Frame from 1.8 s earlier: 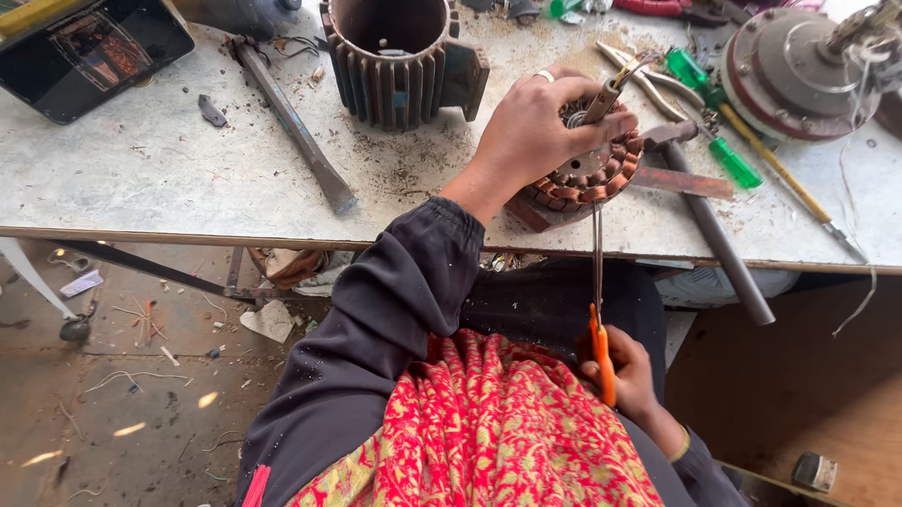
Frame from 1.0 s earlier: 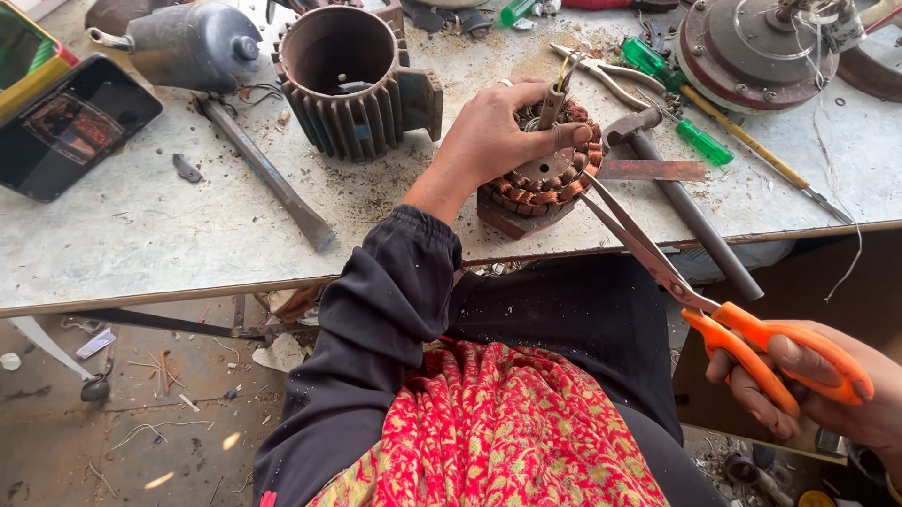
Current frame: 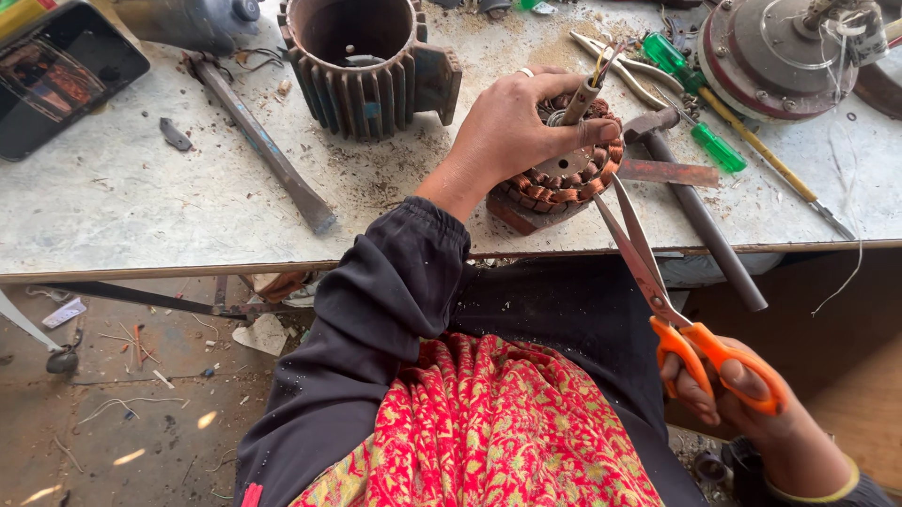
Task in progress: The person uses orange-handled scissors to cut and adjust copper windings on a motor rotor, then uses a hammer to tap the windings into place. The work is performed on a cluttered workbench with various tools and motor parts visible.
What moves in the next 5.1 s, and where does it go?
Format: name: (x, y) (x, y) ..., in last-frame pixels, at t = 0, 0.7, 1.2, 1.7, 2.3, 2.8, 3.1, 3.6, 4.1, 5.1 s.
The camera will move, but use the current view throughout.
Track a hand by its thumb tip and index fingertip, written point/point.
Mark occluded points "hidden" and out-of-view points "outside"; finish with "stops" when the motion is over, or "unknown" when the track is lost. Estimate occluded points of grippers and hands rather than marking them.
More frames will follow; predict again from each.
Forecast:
orange-handled scissors: (658, 300) (652, 293) (701, 289) (702, 290) (647, 303) (689, 280) (699, 268) (694, 280) (688, 282) (749, 371)
left hand: (613, 147)/(586, 96) (612, 143)/(592, 95) (611, 137)/(592, 90) (600, 140)/(567, 73) (599, 141)/(559, 89) (595, 143)/(559, 96) (595, 143)/(557, 85) (601, 144)/(565, 84) (591, 144)/(578, 103) (595, 141)/(575, 101)
right hand: (747, 364)/(671, 369) (714, 345)/(651, 346) (796, 325)/(716, 349) (835, 340)/(733, 378) (727, 364)/(644, 372) (798, 326)/(719, 351) (812, 305)/(732, 332) (806, 324)/(713, 350) (817, 311)/(718, 362) (830, 414)/(741, 411)

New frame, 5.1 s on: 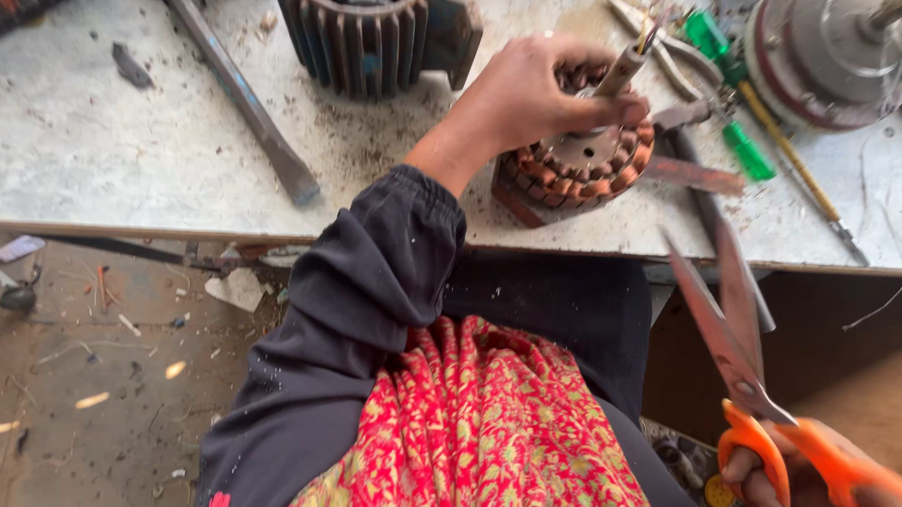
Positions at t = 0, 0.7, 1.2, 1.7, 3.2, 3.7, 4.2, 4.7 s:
orange-handled scissors: (746, 389) (652, 342) (670, 331) (676, 315) (666, 319) (641, 331) (645, 336) (643, 338)
left hand: (635, 122)/(614, 68) (633, 133)/(595, 46) (627, 125)/(568, 67) (622, 122)/(590, 47) stops
right hand: (826, 447)/(728, 426) (634, 429)/(675, 397) (657, 414)/(698, 396) (690, 400)/(712, 367) (669, 402)/(695, 376) (631, 422)/(627, 383) (683, 430)/(634, 394) (711, 425)/(638, 404)

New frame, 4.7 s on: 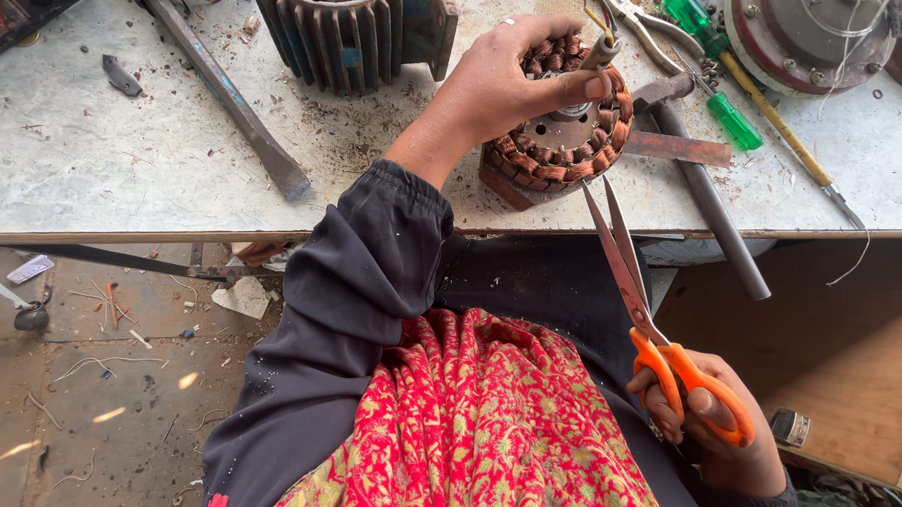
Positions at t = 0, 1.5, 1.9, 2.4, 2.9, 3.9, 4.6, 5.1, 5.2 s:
orange-handled scissors: (638, 314) (631, 302) (646, 303) (669, 293) (664, 289) (680, 289) (685, 261) (684, 251) (680, 258)
left hand: (596, 102)/(571, 29) (592, 103)/(567, 25) (593, 102)/(567, 20) (593, 102)/(568, 23) (601, 102)/(577, 26) (613, 95)/(592, 22) (597, 101)/(576, 28) stops
right hand: (707, 393)/(638, 379) (636, 389)/(624, 356) (625, 380)/(658, 360) (679, 372)/(713, 352) (648, 365)/(690, 346) (690, 363)/(686, 332) (716, 338)/(735, 312) (719, 325)/(729, 274) (706, 334)/(725, 288)

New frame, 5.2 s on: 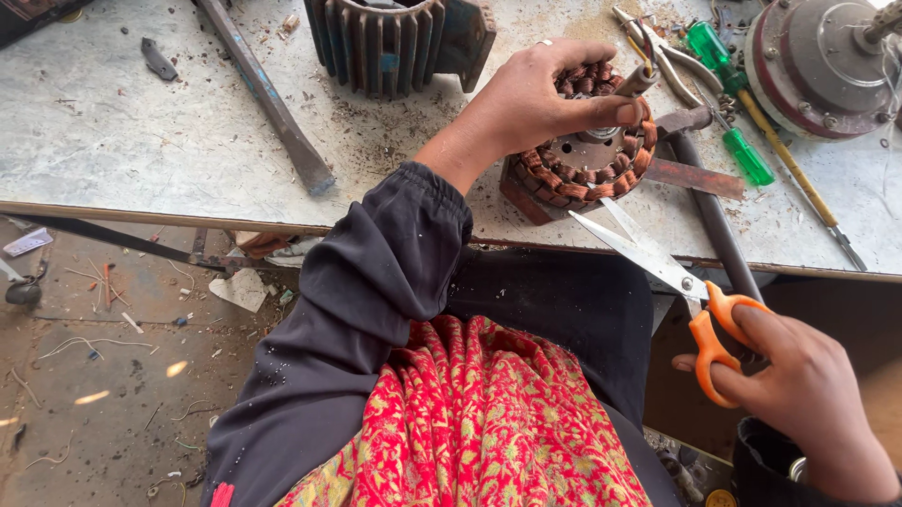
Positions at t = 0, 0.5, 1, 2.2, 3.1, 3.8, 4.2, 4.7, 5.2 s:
orange-handled scissors: (688, 284) (717, 290) (726, 282) (683, 294) (662, 310) (676, 322) (691, 343) (687, 338) (673, 336)
motor rotor with copper windings: (586, 134) (603, 129) (596, 137) (585, 138) (581, 137) (596, 135) (598, 125) (608, 133) (607, 136)
left hand: (628, 125)/(606, 53) (639, 117)/(622, 43) (629, 119)/(611, 61) (625, 124)/(626, 66) (616, 121)/(629, 64) (632, 124)/(614, 69) (636, 108)/(604, 56) (653, 117)/(610, 65) (650, 130)/(615, 45)
right hand: (709, 361)/(730, 317) (698, 360)/(706, 328) (793, 382)/(770, 347) (789, 351)/(710, 363) (774, 380)/(684, 388) (787, 394)/(709, 405) (789, 443)/(700, 430) (812, 417)/(689, 428) (773, 413)/(662, 418)

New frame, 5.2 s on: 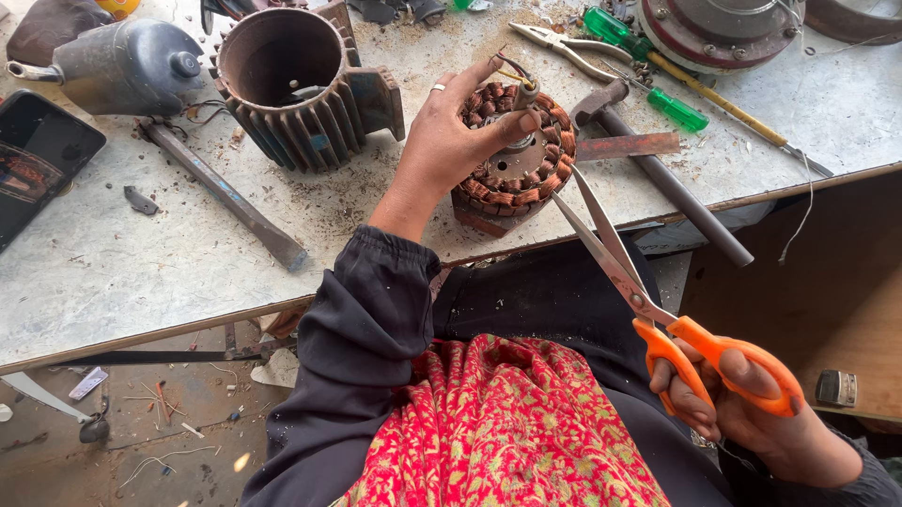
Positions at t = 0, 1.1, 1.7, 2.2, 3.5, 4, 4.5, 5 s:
orange-handled scissors: (640, 301) (647, 275) (644, 270) (636, 274) (643, 263) (645, 260) (644, 266) (627, 263)
left hand: (534, 132)/(495, 67) (536, 142)/(507, 83) (536, 144)/(509, 92) (534, 145)/(509, 98) (533, 137)/(513, 90) (535, 142)/(513, 90) (541, 131)/(522, 87) (529, 134)/(509, 94)
right hand: (744, 346)/(660, 382) (672, 347)/(693, 308) (666, 339)/(690, 292) (653, 338)/(683, 303) (670, 354)/(705, 320) (680, 338)/(696, 300) (676, 348)/(683, 333) (644, 335)/(670, 309)

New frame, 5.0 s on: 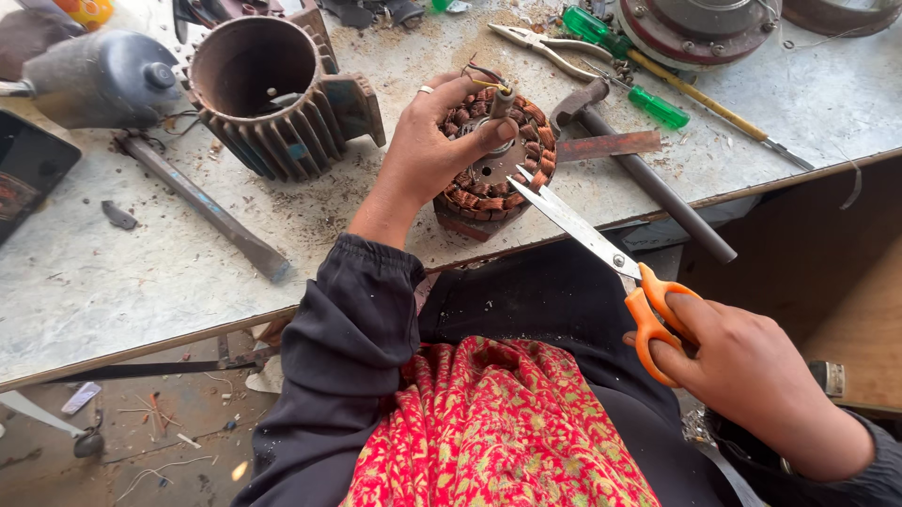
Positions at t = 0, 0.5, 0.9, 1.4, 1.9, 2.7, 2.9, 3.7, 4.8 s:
orange-handled scissors: (619, 261) (606, 271) (619, 266) (699, 288) (633, 315) (605, 305) stops
motor rotor with copper windings: (493, 149) (498, 151) (499, 151) (499, 148) (497, 147) (483, 149) (480, 148) (487, 149) (431, 164)
left hand: (515, 134)/(496, 94) (515, 127)/(499, 88) (516, 134)/(496, 88) (493, 113)/(489, 62) (454, 203)/(425, 131) (465, 224)/(408, 142) (457, 217)/(404, 144) (497, 154)/(466, 97) (359, 109)/(397, 121)
right hand: (636, 334)/(662, 306) (625, 344)/(644, 335) (643, 347)/(661, 317) (705, 373)/(688, 349) (721, 398)/(628, 375) (653, 374)/(610, 366) (643, 368)/(609, 360) (640, 367)/(608, 360) (620, 383)/(604, 356)

